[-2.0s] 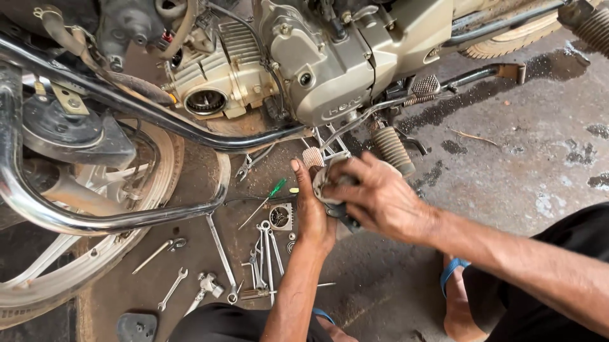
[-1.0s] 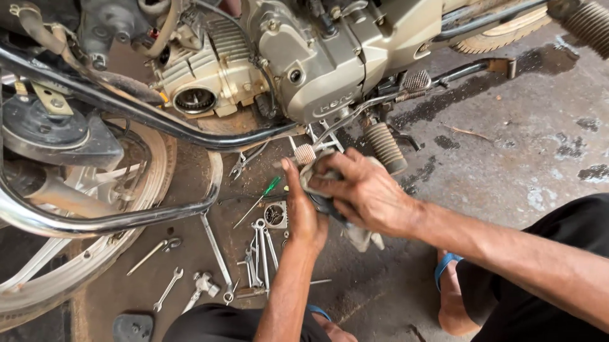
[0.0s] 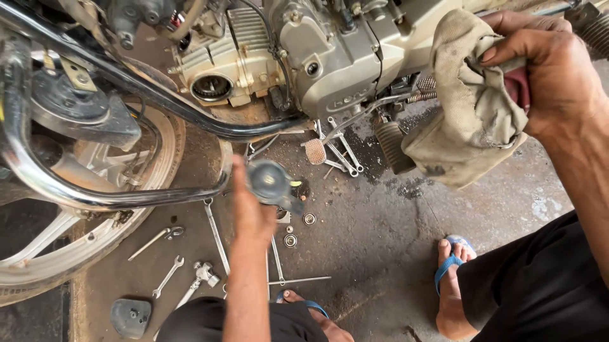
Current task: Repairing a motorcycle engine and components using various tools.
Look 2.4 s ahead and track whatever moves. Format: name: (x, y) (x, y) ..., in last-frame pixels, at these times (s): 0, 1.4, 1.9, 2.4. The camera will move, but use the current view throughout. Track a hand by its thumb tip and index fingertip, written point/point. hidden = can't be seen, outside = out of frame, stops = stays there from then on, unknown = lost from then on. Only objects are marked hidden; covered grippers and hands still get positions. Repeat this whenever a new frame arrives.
round dark motorcycle horn with bracket: (268, 181) (250, 251) (243, 247) (237, 242)
dirty beige cleaning rag: (468, 105) hidden hidden (415, 146)
left hand: (234, 162)/(261, 163) (233, 251)/(245, 251) (239, 247)/(230, 254) (249, 242)/(232, 246)

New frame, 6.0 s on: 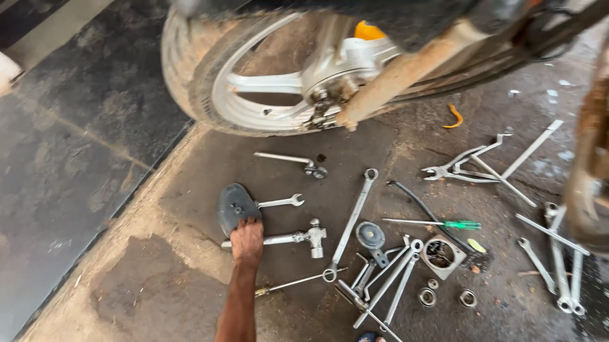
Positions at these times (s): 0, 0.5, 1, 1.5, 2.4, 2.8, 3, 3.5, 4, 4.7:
black plastic Power Start cover: (239, 209) (384, 236) outside (520, 341) outside outside outside outside outside hidden
left hand: (257, 228)/(257, 226) (381, 284)/(388, 272) outside (485, 295)/(486, 291) outside outside outside outside outside outside
right hand: (586, 255)/(568, 237) (602, 316)/(590, 300) outside outside outside outside outside outside outside outside

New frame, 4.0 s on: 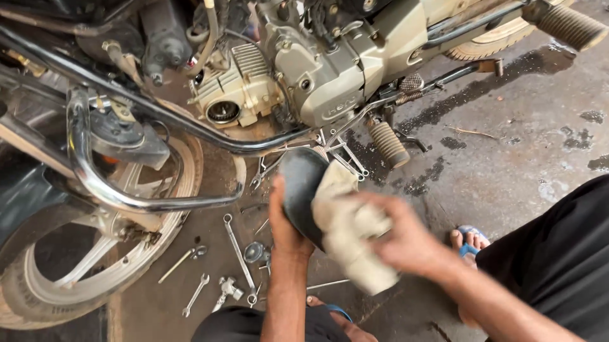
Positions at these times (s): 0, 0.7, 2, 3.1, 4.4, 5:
dirty beige cleaning rag: (350, 228) (322, 189) (318, 162) (389, 233) (355, 218) (360, 263)
black plastic Power Start cover: (304, 193) hidden (182, 192) (216, 214) (225, 215) (230, 199)
left hand: (277, 183)/(305, 164) (296, 182)/(323, 160) (275, 164)/(309, 142) (278, 163)/(307, 147) (285, 168)/(313, 150) (305, 176)/(305, 140)
right hand: (366, 234)/(356, 202) (329, 200)/(316, 180) (323, 191)/(296, 175) (377, 190)/(362, 188) (358, 218)/(352, 193) (360, 254)/(332, 213)

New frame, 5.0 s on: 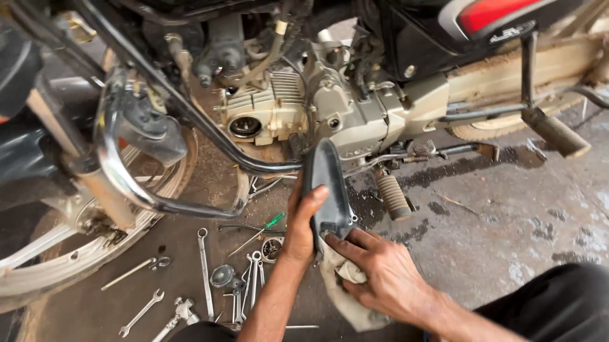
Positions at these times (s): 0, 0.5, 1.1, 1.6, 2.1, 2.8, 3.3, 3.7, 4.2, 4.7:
dirty beige cleaning rag: (348, 290) (399, 246) (404, 240) (411, 246) (398, 252) (401, 254) (420, 258) (418, 256) (424, 254) (435, 240)
black plastic Power Start cover: (326, 190) (323, 188) (304, 237) (340, 265) (347, 263) (347, 263) (347, 263) (347, 263) (359, 276) (329, 253)
left hand: (319, 190)/(321, 157) (298, 182)/(304, 178) (284, 234)/(284, 233) (334, 264)/(328, 261) (323, 259)/(321, 253) (334, 250)/(333, 250) (329, 251)/(329, 246) (333, 264)/(331, 260) (352, 286)/(345, 276) (315, 268)/(307, 260)
right hand: (349, 281)/(330, 234) (394, 227)/(383, 201) (399, 227)/(387, 203) (398, 238)/(383, 214) (389, 251)/(371, 222) (392, 250)/(374, 226) (414, 249)/(393, 225) (418, 252)/(393, 227) (423, 249)/(401, 223) (428, 235)/(414, 209)

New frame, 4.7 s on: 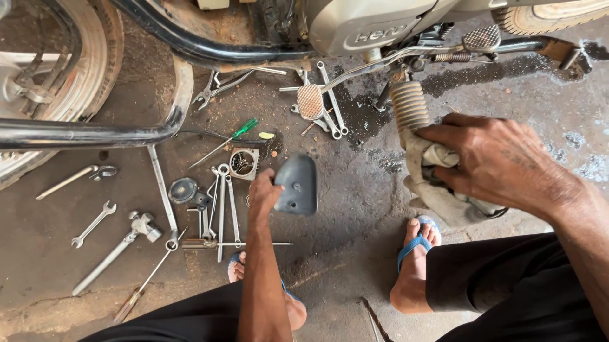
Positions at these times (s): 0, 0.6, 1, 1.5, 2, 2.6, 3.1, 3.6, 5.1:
dirty beige cleaning rag: (438, 182) (411, 145) (414, 150) (417, 143) (407, 150) (413, 153) (402, 147) (405, 105) (390, 89)
black plastic Power Start cover: (296, 185) (325, 193) (325, 193) (325, 193) (321, 204) (232, 177) (292, 139) stops
left hand: (285, 187)/(277, 178) (383, 156)/(378, 143) (359, 151)/(361, 148) (331, 195)/(323, 183) (295, 178)/(296, 179) (218, 186)/(209, 186) (277, 155)/(272, 154) (366, 120)/(371, 118) (389, 64)/(370, 55)
right hand: (430, 174)/(418, 137) (419, 146)/(413, 76) (419, 143)/(407, 86) (413, 134)/(405, 85) (414, 127)/(393, 89) (412, 128)/(396, 94) (406, 130)/(388, 94) (411, 70)/(400, 33) (426, 63)/(390, 71)

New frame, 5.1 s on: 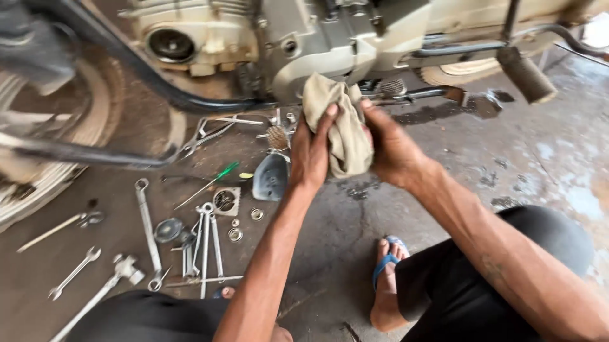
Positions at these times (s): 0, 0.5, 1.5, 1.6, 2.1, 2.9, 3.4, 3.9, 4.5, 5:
dirty beige cleaning rag: (341, 125) (346, 131) (333, 165) (334, 166) (337, 165) (328, 163) (317, 156) (327, 179) (329, 181) (328, 204)
left hand: (334, 108)/(325, 103) (325, 119)/(323, 112) (326, 147)/(322, 137) (325, 146)/(310, 138) (347, 151)/(311, 118) (309, 131)/(303, 128) (296, 130)/(288, 126) (239, 78)/(189, 51) (236, 71)/(182, 38) (246, 99)/(230, 84)
right hand: (360, 106)/(339, 113) (354, 111)/(348, 125) (334, 136)/(320, 146) (331, 140)/(319, 149) (343, 127)/(326, 140) (337, 136)/(334, 136) (335, 139)/(329, 134) (323, 179)/(340, 153) (326, 180)/(350, 159) (323, 204)/(333, 174)

